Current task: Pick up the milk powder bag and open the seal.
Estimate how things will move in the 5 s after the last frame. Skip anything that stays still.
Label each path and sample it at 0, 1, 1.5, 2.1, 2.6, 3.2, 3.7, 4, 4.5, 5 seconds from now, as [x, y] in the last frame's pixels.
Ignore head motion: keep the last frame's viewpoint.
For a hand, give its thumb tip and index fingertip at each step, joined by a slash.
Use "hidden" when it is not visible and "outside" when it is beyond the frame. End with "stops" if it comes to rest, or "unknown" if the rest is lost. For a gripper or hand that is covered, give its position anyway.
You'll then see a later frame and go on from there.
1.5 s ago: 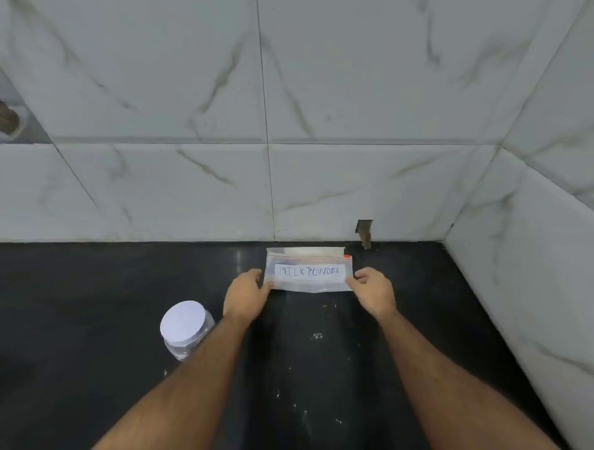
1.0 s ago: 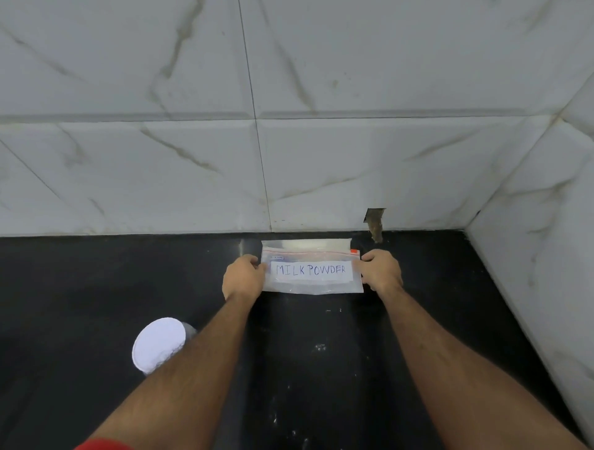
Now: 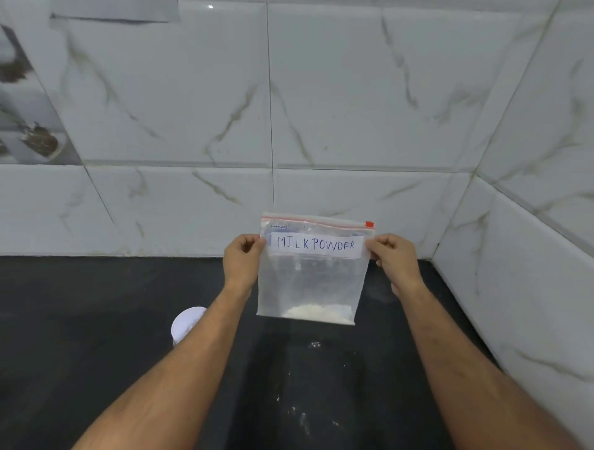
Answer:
clear zip bag labeled milk powder: [313, 270] [318, 316] [323, 322] [327, 316] [331, 306] [330, 312] [329, 315] [335, 305] [337, 283] [340, 293]
left hand: [261, 239]/[264, 243] [263, 287]/[265, 286] [375, 278]/[370, 269] [335, 264]/[332, 267] [282, 250]/[281, 255] [292, 255]/[292, 254] [316, 265]/[294, 298] [293, 276]/[284, 290] [301, 245]/[288, 253] [332, 249]/[305, 265]
right hand: [368, 244]/[369, 246] [375, 295]/[374, 296] [369, 282]/[369, 286] [389, 282]/[386, 288] [398, 284]/[397, 288] [345, 273]/[348, 269] [342, 273]/[340, 274] [378, 260]/[370, 263] [387, 244]/[377, 245] [367, 264]/[365, 265]

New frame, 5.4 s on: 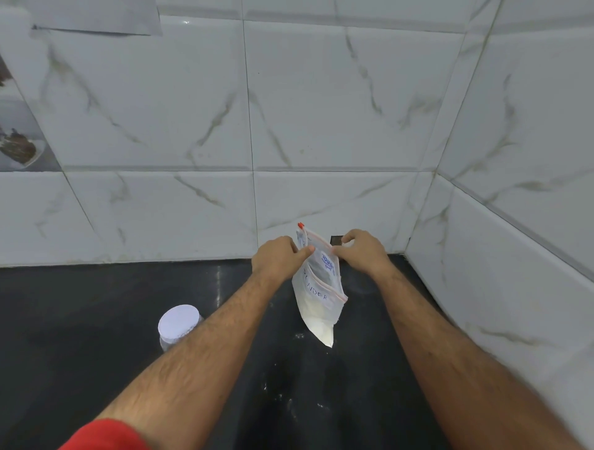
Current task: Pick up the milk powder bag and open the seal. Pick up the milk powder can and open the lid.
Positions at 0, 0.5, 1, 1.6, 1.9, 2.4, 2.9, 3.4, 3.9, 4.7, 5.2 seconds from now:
clear jar labeled milk powder: [181, 335] [181, 335] [143, 353] [150, 342] [135, 346] [123, 353] [116, 365] [146, 366] [153, 365] [165, 361] [156, 365]
white round jar lid: [178, 321] [167, 323] [158, 325] [152, 311] [139, 307] [127, 318] [114, 329] [135, 336] [138, 336] [147, 334] [125, 343]
left hand: [313, 243]/[294, 253] [266, 254]/[259, 256] [189, 340]/[188, 300] [199, 315]/[197, 288] [200, 296]/[206, 280] [200, 288]/[209, 292] [190, 296]/[195, 312] [179, 312]/[180, 323] [184, 317]/[187, 314] [182, 324]/[183, 305] [190, 322]/[196, 299]
right hand: [334, 248]/[343, 246] [291, 229]/[293, 219] [219, 338]/[222, 320] [229, 315]/[217, 323] [226, 315]/[204, 325] [196, 324]/[205, 323] [170, 350]/[196, 331] [179, 369]/[212, 329] [177, 371]/[213, 328] [178, 377]/[220, 330] [166, 384]/[211, 334]

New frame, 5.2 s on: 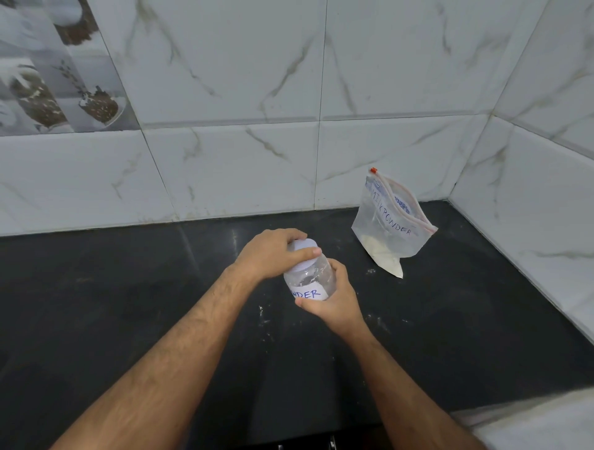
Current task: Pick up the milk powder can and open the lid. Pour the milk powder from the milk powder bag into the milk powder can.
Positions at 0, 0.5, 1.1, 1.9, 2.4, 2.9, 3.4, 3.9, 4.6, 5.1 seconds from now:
clear zip bag labeled milk powder: [392, 223] [392, 223] [392, 223] [392, 223] [392, 223] [392, 223] [392, 223] [356, 262] [374, 240] [387, 227]
clear jar labeled milk powder: [310, 276] [310, 275] [314, 280] [317, 281] [318, 284] [300, 286] [294, 288] stops
white round jar lid: [303, 252] [306, 249] [296, 256] [256, 290] [251, 293] [246, 296] stops
left hand: [318, 247]/[306, 233] [314, 275]/[315, 228] [320, 251]/[307, 250] [255, 292]/[249, 285] [273, 286]/[270, 275] [296, 309]/[291, 274] [281, 307]/[274, 271] [291, 240]/[292, 233] [365, 220]/[348, 225] [371, 206]/[373, 206]
right hand: [295, 301]/[321, 262] [295, 298]/[321, 258] [298, 304]/[322, 265] [306, 306]/[327, 271] [307, 310]/[327, 277] [291, 314]/[298, 275] [293, 314]/[304, 271] [332, 292]/[342, 273] [383, 224]/[381, 227] [405, 198]/[403, 196]

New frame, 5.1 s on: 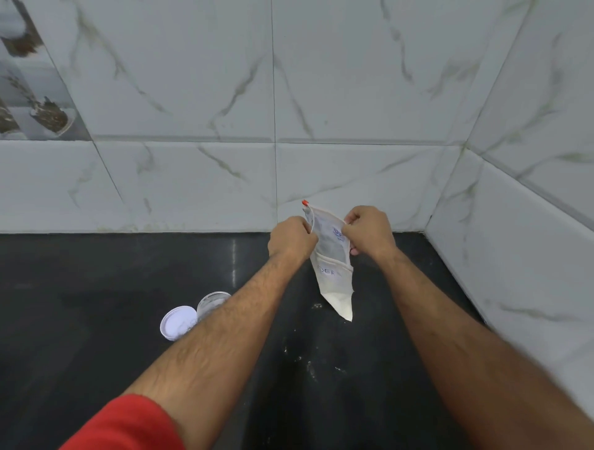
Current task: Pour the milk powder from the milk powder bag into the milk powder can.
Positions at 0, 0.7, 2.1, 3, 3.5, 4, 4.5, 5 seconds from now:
clear zip bag labeled milk powder: [330, 260] [351, 258] [344, 278] [341, 276] [342, 229] [333, 225] [326, 216] [318, 219]
left hand: [308, 237]/[312, 237] [343, 240]/[318, 197] [328, 261]/[325, 252] [322, 241]/[318, 248] [326, 190]/[327, 194] [298, 177]/[303, 178] [270, 190]/[275, 192] [261, 199]/[268, 199]
right hand: [349, 231]/[347, 228] [369, 214]/[358, 218] [371, 235]/[364, 233] [375, 237]/[367, 242] [378, 242]/[369, 249] [368, 225]/[358, 225] [374, 197]/[369, 203] [368, 198]/[363, 208]

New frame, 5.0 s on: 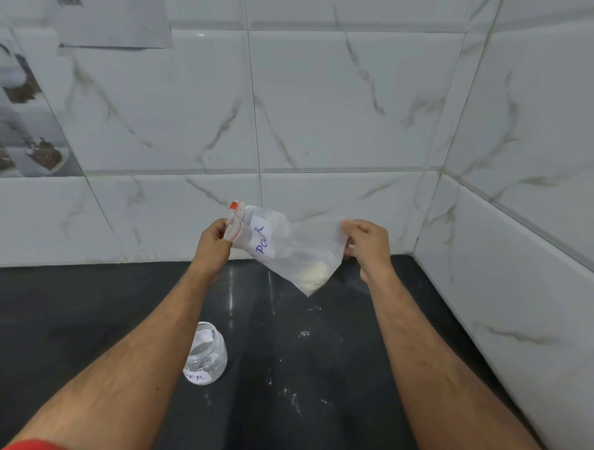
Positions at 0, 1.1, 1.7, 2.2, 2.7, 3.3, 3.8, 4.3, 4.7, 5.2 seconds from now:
clear zip bag labeled milk powder: [291, 248] [320, 241] [314, 202] [280, 211] [234, 237] [226, 278] [226, 293] [212, 294] [205, 297] [199, 292]
left hand: [237, 230]/[244, 230] [296, 192]/[287, 200] [299, 147]/[295, 157] [259, 173]/[243, 182] [182, 234]/[189, 232] [181, 304]/[175, 309] [187, 333]/[172, 339] [183, 339]/[169, 347] [182, 342]/[172, 346] [184, 341]/[169, 350]
right hand: [342, 226]/[337, 236] [356, 244]/[349, 244] [334, 291]/[280, 278] [327, 253]/[293, 238] [307, 237]/[297, 234] [288, 257]/[280, 259] [282, 257]/[282, 259] [263, 253]/[259, 250] [251, 252]/[249, 248] [248, 244]/[246, 244]

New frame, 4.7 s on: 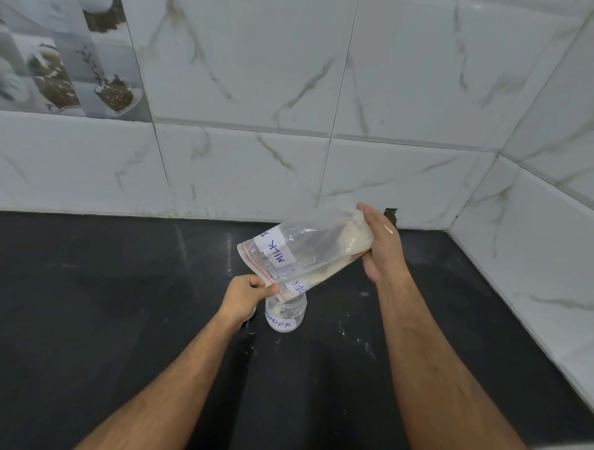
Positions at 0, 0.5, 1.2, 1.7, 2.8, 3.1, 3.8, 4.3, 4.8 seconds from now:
clear zip bag labeled milk powder: [307, 251] [304, 246] [304, 245] [286, 242] [280, 239] [289, 245] [278, 239] [283, 240] [289, 239]
right hand: [360, 212]/[356, 208] [363, 203]/[353, 204] [343, 211]/[336, 213] [318, 199]/[309, 195] [299, 202]/[305, 194] [310, 237]/[298, 239] [306, 238]/[289, 241] [304, 241]/[286, 243] [318, 240]/[302, 238]

